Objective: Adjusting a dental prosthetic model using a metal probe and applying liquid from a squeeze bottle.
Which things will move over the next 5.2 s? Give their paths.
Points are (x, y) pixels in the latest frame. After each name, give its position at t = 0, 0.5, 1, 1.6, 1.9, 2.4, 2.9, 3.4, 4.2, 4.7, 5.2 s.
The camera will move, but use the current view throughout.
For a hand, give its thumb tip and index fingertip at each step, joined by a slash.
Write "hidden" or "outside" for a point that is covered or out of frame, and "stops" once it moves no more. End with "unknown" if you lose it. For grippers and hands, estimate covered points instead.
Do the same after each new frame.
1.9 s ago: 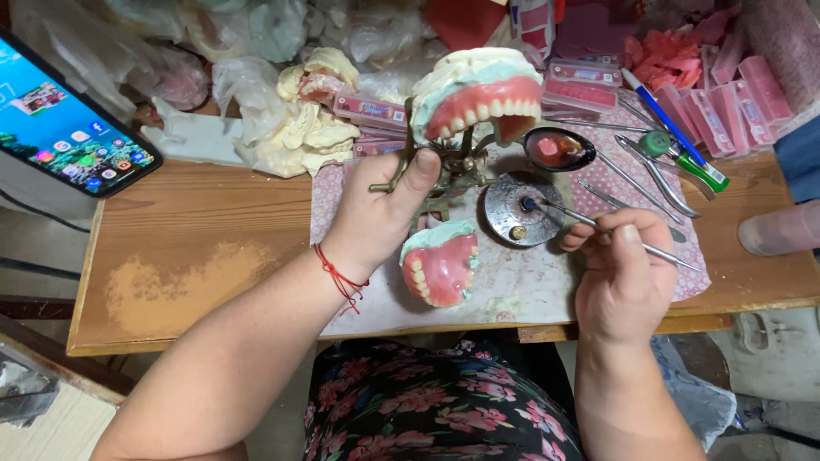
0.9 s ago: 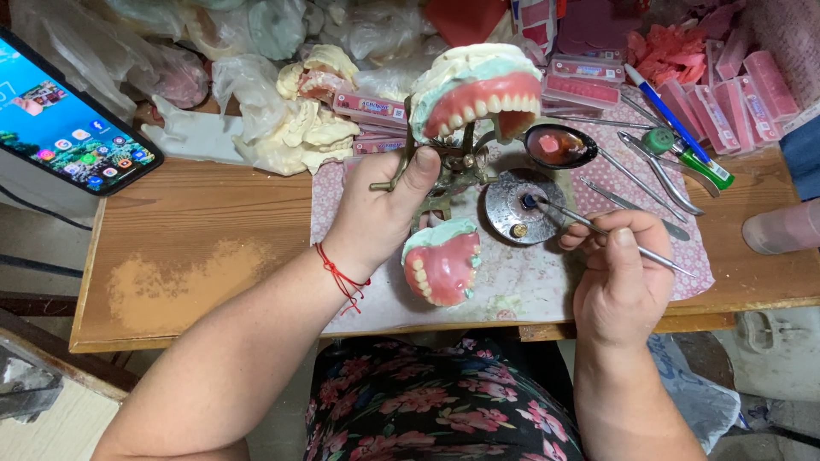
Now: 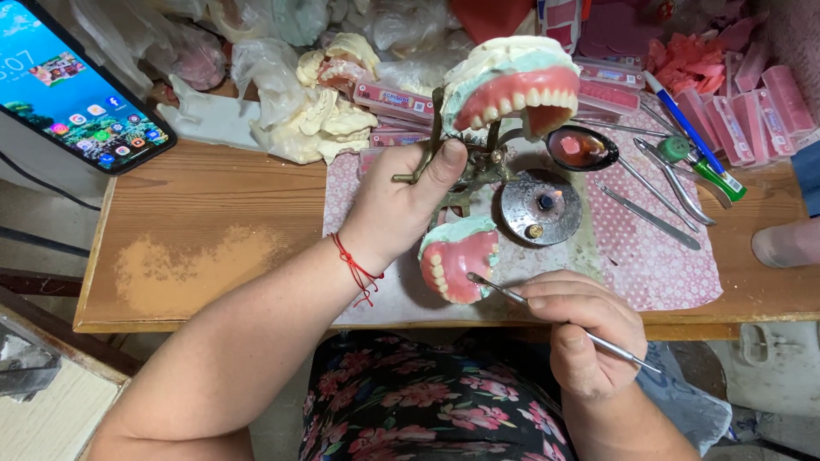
denture models on metal articulator: (478, 166) (477, 165) (477, 163) (474, 165) (472, 172) (469, 168) (463, 167) (461, 171) (472, 162) stops
metal wax probe: (564, 323) (571, 340) (560, 340) (564, 357) (684, 219) (674, 218) (658, 235) (620, 243) stops
translucent squeeze bottle: (788, 245) (788, 245) (788, 245) (788, 245) (788, 245) (788, 245) (788, 245) (788, 245) (537, 306) (539, 316) (513, 321)
left hand: (457, 149)/(419, 191) (455, 149)/(421, 192) (454, 147)/(418, 192) (452, 148)/(413, 193) (443, 145)/(416, 206) (442, 143)/(417, 203) (435, 139)/(459, 190) (431, 117)/(465, 176) (443, 151)/(411, 193) (438, 147)/(407, 187) (434, 146)/(415, 198)
right hand: (566, 330)/(534, 308) (573, 351)/(539, 323) (561, 352)/(526, 323) (567, 372)/(529, 339) (687, 217)/(675, 195) (674, 210)/(666, 200) (650, 283)/(662, 221) (790, 250)/(818, 269) (517, 358)/(550, 283) (519, 368)/(544, 300) (497, 369)/(518, 299)

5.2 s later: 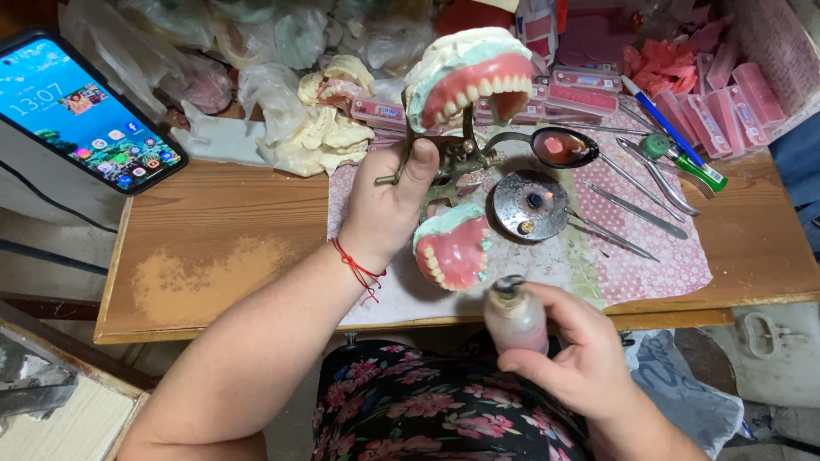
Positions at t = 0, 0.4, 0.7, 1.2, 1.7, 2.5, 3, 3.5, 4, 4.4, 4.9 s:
denture models on metal articulator: (459, 159) (456, 157) (458, 158) (460, 163) (457, 177) (418, 217) (375, 241) (343, 246) (310, 280) (290, 291) (272, 298)
translucent squeeze bottle: (515, 319) (535, 305) (491, 321) (524, 290) (522, 276) (561, 289) (449, 328) (504, 286) (448, 241) (427, 255) (444, 241)
left hand: (428, 148)/(413, 199) (424, 144)/(415, 188) (426, 147)/(404, 189) (429, 150)/(404, 197) (423, 145)/(403, 192) (392, 170)/(444, 201) (341, 191)/(401, 187) (321, 222)/(352, 235) (304, 248)/(325, 277) (304, 240)/(288, 299) (266, 244)/(284, 299)
right hand: (500, 360)/(516, 292) (513, 345)/(541, 277) (471, 365)/(494, 294) (505, 331)/(528, 263) (505, 313)/(526, 254) (548, 333)/(565, 266) (432, 388)/(448, 307) (480, 334)/(498, 274) (412, 288)/(447, 223) (393, 291)/(414, 239) (413, 277)/(439, 235)

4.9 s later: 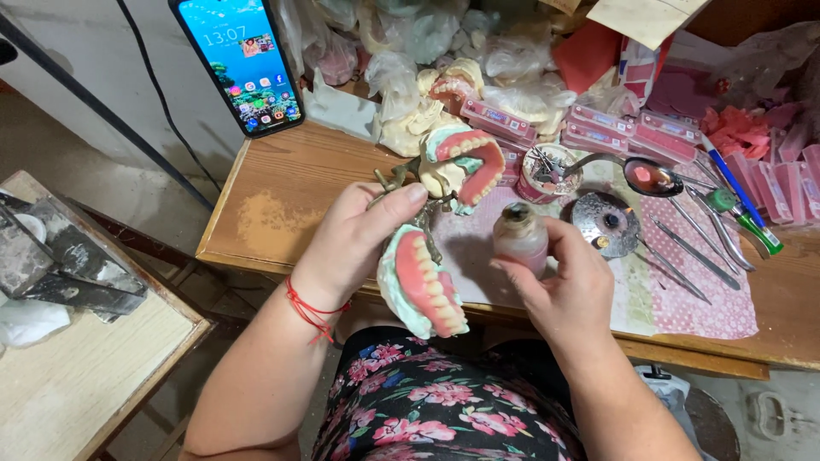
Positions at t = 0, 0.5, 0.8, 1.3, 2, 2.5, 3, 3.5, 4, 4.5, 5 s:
denture models on metal articulator: (427, 230) (432, 231) (425, 234) (420, 233) (398, 211) (390, 210) (394, 209) (394, 210) (392, 209) (397, 205) (409, 189)
translucent squeeze bottle: (519, 239) (534, 231) (536, 242) (543, 238) (531, 241) (493, 274) (487, 280) (514, 273) (521, 274) (523, 291) (519, 295)
left hand: (439, 183)/(432, 235) (433, 198)/(423, 241) (423, 197)/(408, 247) (397, 197)/(407, 221) (401, 232)/(387, 188) (378, 203)/(377, 191) (379, 202)/(381, 189) (377, 199)/(382, 188) (378, 197)/(389, 183) (385, 184)/(403, 174) (400, 163)/(417, 152)
right hand: (496, 260)/(532, 227) (512, 246)/(550, 213) (525, 253)/(529, 208) (571, 244)/(526, 212) (553, 250)/(512, 220) (464, 302)/(501, 254) (467, 306)/(494, 261) (485, 299)/(516, 248) (498, 304)/(523, 253) (510, 329)/(518, 275) (510, 336)/(513, 281)

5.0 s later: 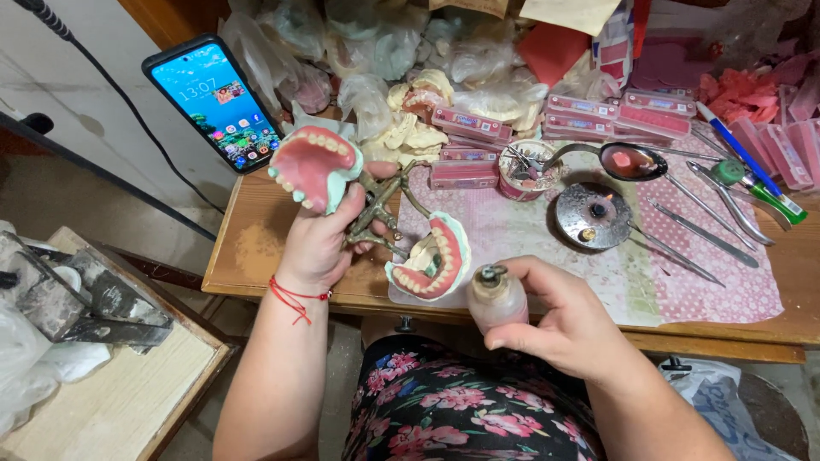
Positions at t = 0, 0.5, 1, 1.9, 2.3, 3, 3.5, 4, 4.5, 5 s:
denture models on metal articulator: (378, 207) (383, 203) (396, 207) (425, 200) (430, 206) (438, 201) (433, 196) (423, 193) (409, 193) (381, 177)
translucent squeeze bottle: (496, 300) (500, 305) (503, 286) (489, 277) (488, 274) (484, 294) (497, 304) (507, 279) (506, 277) (494, 310)
left hand: (363, 184)/(383, 171) (372, 177)/(386, 161) (382, 187)/(407, 169) (427, 190)/(429, 194) (434, 192)/(433, 202) (413, 183)/(422, 192) (428, 176)/(448, 187) (434, 181)/(425, 184) (416, 187)/(427, 175) (360, 168)/(358, 109)
right hand: (488, 342)/(490, 285) (492, 345)/(493, 291) (493, 326)/(499, 273) (477, 314)/(487, 257) (478, 310)/(489, 255) (474, 331)/(484, 278) (486, 337)/(499, 286) (491, 310)/(514, 260) (490, 313)/(509, 264) (480, 344)/(493, 288)

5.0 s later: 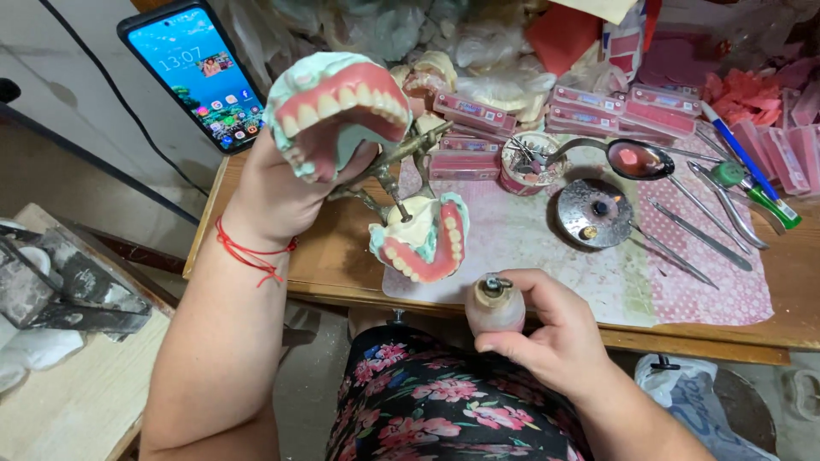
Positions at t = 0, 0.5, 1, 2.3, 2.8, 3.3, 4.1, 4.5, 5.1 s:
denture models on metal articulator: (384, 166) (406, 176) (410, 195) (403, 229) (389, 208) (366, 177) (371, 192) (376, 201) (333, 185)
translucent squeeze bottle: (495, 309) (500, 274) (514, 279) (489, 284) (487, 290) (480, 300) (512, 288) (511, 315) outside
left hand: (363, 156)/(363, 90) (409, 160)/(418, 139) (389, 184)/(408, 129) (386, 232)/(380, 159) (319, 181)/(351, 150) (342, 164)/(312, 122) (356, 161)/(353, 139) (359, 186)/(380, 152) (324, 157)/(329, 133)
right hand: (479, 344)/(494, 286) (480, 310)/(510, 251) (496, 313)/(531, 260) (470, 327)/(492, 261) (461, 327)/(497, 263) (453, 321)/(492, 266) (477, 320)/(499, 261) (486, 357)/(493, 289) outside

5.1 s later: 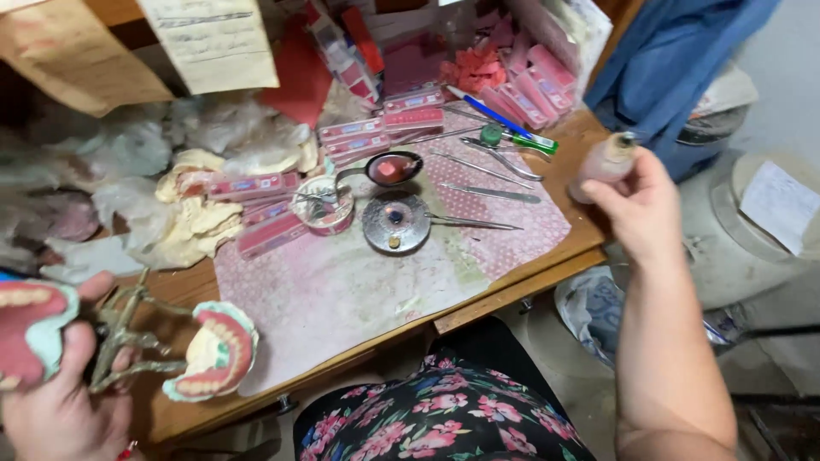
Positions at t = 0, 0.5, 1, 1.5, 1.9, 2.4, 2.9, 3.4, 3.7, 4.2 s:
denture models on metal articulator: (118, 336) (78, 370) outside outside outside outside outside (310, 387) (363, 337) (366, 349)
translucent squeeze bottle: (602, 168) (586, 176) (586, 176) (586, 176) (586, 176) (586, 176) (586, 176) (586, 176) (598, 181) (416, 296)
left hand: (82, 319)/(87, 288) (33, 361)/(7, 339) outside outside outside/(122, 425) (193, 447)/(162, 403) (197, 452)/(123, 388) (296, 355)/(290, 329) (353, 304)/(343, 264) (353, 309)/(333, 235)
right hand: (583, 187)/(608, 151) (570, 234)/(578, 233) (204, 448)/(218, 323) outside outside outside outside/(284, 453) (609, 189)/(657, 172) (570, 190)/(611, 174) (423, 334)/(427, 259)

